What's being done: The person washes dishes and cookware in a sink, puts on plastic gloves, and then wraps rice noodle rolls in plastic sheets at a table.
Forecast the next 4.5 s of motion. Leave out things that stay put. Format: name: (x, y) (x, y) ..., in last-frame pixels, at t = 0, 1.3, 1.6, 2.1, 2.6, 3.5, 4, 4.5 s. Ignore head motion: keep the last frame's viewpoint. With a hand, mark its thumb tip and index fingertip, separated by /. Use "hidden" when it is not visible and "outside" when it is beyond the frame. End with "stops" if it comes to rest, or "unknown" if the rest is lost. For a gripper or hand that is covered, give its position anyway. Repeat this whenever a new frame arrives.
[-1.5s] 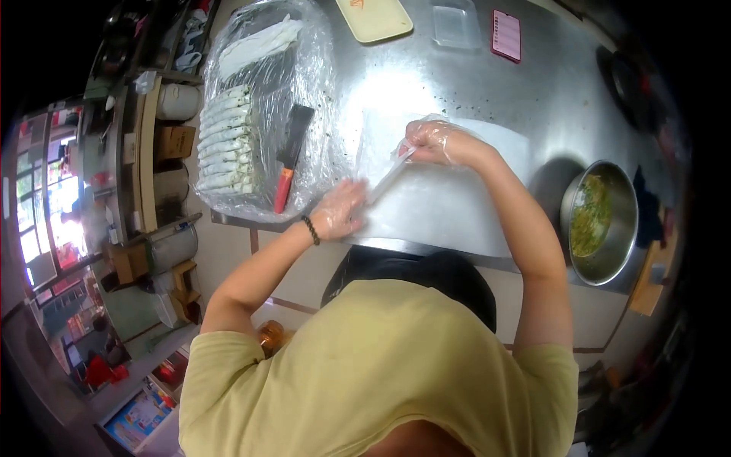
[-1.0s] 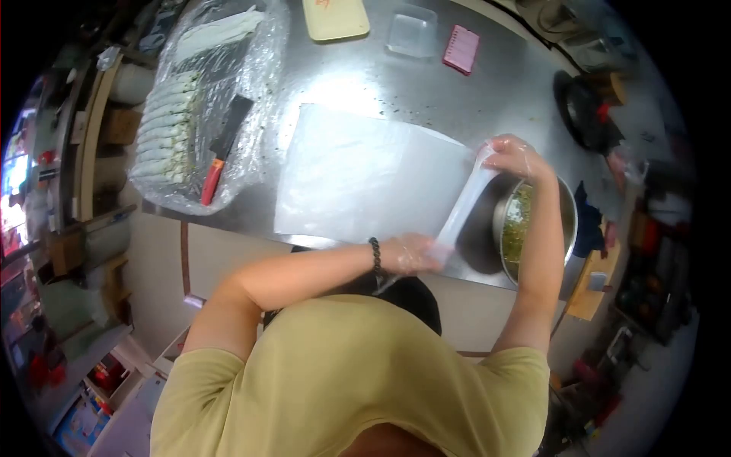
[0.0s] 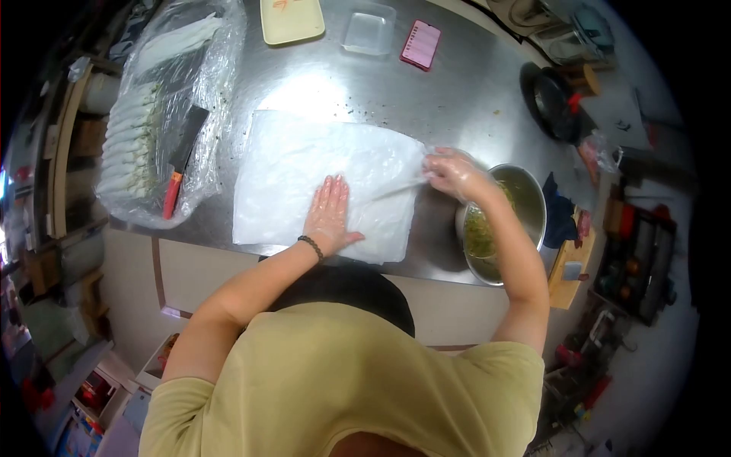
white rice noodle sheet: (383, 197) (169, 28) (179, 38) stops
left hand: (361, 232)/(345, 184) (131, 31)/(134, 33) (129, 56)/(122, 55) (252, 119)/(259, 108) (258, 116)/(254, 112) (260, 110)/(257, 113) (261, 120)/(261, 114) (262, 111)/(259, 114)
right hand: (436, 179)/(430, 172) (207, 0)/outside (243, 10)/(249, 3) (339, 95)/(341, 96) (438, 205)/(434, 200) (362, 192)/(360, 186) (358, 198)/(355, 193) (349, 199)/(346, 195)

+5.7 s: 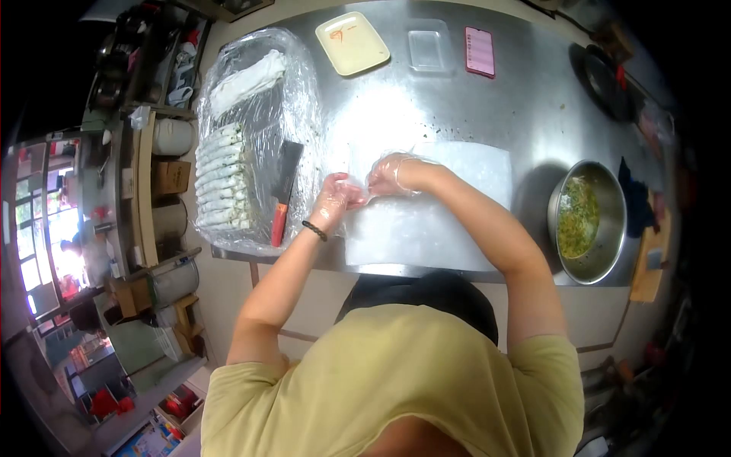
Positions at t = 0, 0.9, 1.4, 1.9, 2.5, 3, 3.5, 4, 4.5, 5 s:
white rice noodle sheet: (428, 210) (522, 212) (479, 207) (476, 207) (480, 212) (555, 240) (283, 83) (246, 81) stops
left hand: (358, 193)/(357, 183) (510, 277)/(511, 271) (463, 241)/(467, 227) (465, 232)/(455, 200) (470, 243)/(449, 199) (492, 267)/(493, 257) (219, 86)/(227, 85) (190, 102)/(188, 112) (331, 146)/(336, 138) (359, 142)/(353, 143)
right hand: (377, 193)/(376, 186) (537, 142)/(534, 143) (473, 160)/(465, 157) (476, 165)/(472, 160) (525, 202)/(516, 199) (613, 229)/(610, 220) (317, 55)/(336, 49) (288, 48)/(297, 49) (426, 119)/(426, 123) (532, 209)/(527, 208)

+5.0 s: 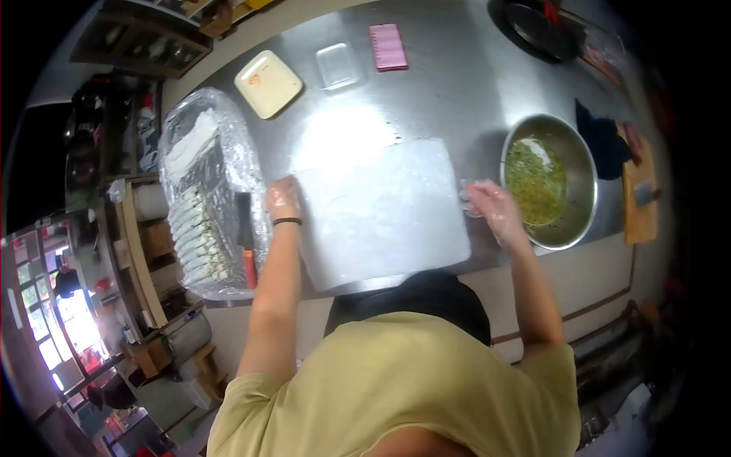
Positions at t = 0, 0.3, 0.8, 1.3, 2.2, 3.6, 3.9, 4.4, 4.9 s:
white rice noodle sheet: (383, 214) (383, 214) (383, 214) (383, 214) (379, 221) (448, 189) (427, 204) stops
left hand: (293, 178)/(290, 179) (288, 178)/(286, 179) (294, 182)/(290, 184) (289, 191)/(287, 189) (310, 232)/(312, 221) (479, 255)/(475, 238) (427, 246)/(416, 236) (424, 246)/(399, 222) (424, 245)/(392, 219)
right hand: (471, 192)/(469, 191) (463, 197)/(459, 199) (429, 202)/(428, 201) (298, 183)/(296, 178) (336, 198)/(330, 189) (449, 134)/(452, 132) (400, 162)/(396, 157) (402, 166)/(401, 163) (459, 152)/(460, 153)

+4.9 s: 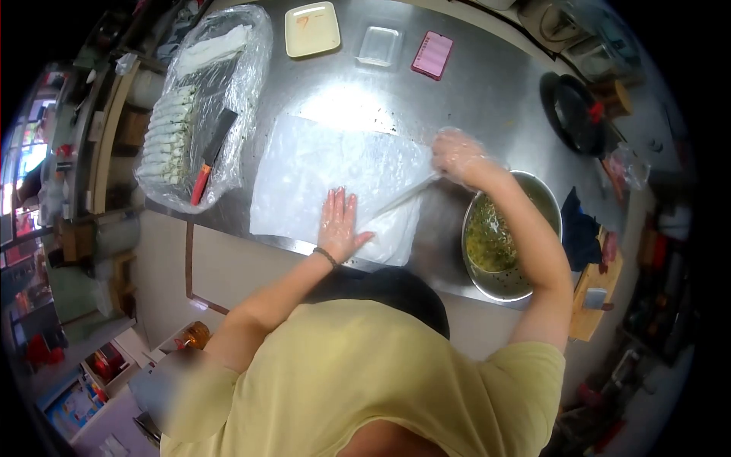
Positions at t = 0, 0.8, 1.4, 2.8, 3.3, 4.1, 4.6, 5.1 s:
white rice noodle sheet: (391, 202) (447, 180) (213, 41) (216, 48) stops
left hand: (369, 234)/(351, 195) (376, 193)/(379, 184) (163, 41)/(166, 42) (307, 178)/(310, 171) (271, 115)/(270, 111) (280, 117)/(278, 117) stops
right hand: (443, 166)/(444, 167) (522, 139)/(517, 139) (227, 10)/(241, 10) (412, 270)/(413, 258) (384, 272)/(385, 264) (360, 260)/(361, 252) (356, 259)/(357, 251) (359, 265)/(358, 256)

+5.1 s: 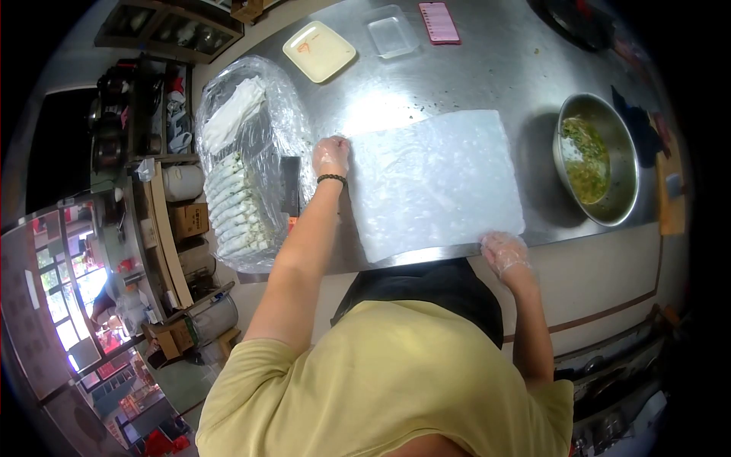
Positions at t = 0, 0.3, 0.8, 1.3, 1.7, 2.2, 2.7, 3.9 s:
left hand: (345, 143)/(342, 143) (345, 141)/(344, 144) (346, 143)/(344, 138) (348, 142)/(346, 140) (348, 139)/(345, 139) (350, 142)/(348, 142) (329, 147)/(334, 137) (325, 188)/(326, 177)
right hand: (490, 248)/(485, 240) (495, 249)/(490, 241) (489, 239)/(488, 234) (478, 241)/(478, 235) (476, 245)/(474, 238) (464, 225)/(461, 217) (368, 146)/(365, 141) (362, 167)/(363, 162)

